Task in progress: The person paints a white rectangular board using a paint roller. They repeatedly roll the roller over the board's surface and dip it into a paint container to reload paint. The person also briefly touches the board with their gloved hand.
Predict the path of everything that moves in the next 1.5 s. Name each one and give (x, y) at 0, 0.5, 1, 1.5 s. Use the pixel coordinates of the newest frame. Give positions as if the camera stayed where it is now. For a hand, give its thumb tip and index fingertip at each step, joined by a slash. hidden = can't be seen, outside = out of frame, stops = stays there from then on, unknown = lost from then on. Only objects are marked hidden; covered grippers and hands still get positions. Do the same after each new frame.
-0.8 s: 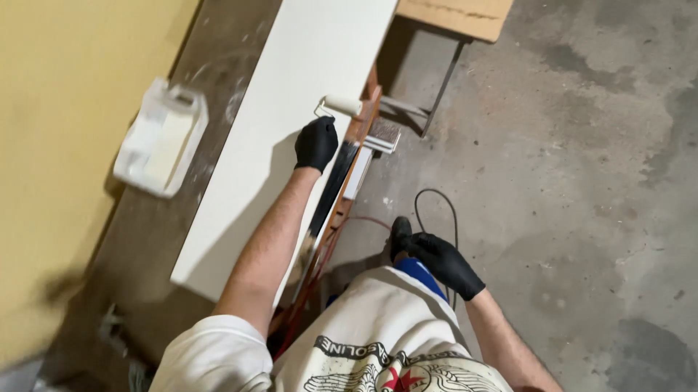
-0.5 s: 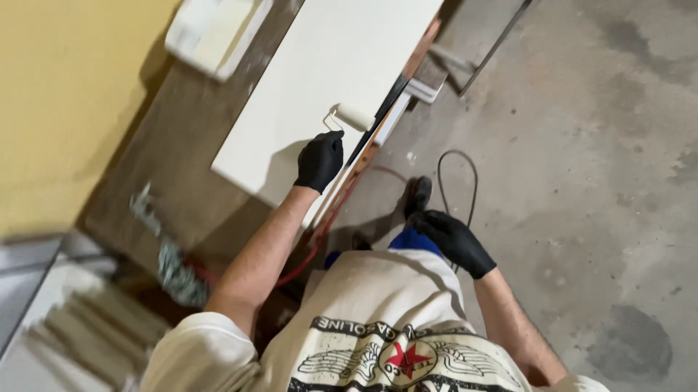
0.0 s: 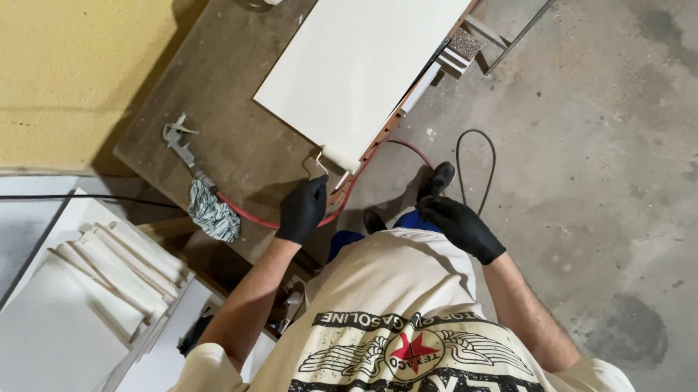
small white paint roller: (337, 159) (342, 156) (400, 65) outside
left hand: (326, 190)/(324, 176) (326, 183)/(330, 172) (384, 87)/(387, 80) outside
right hand: (420, 208)/(421, 197) (421, 205)/(423, 195) (444, 182)/(443, 173) (508, 115)/(496, 124)

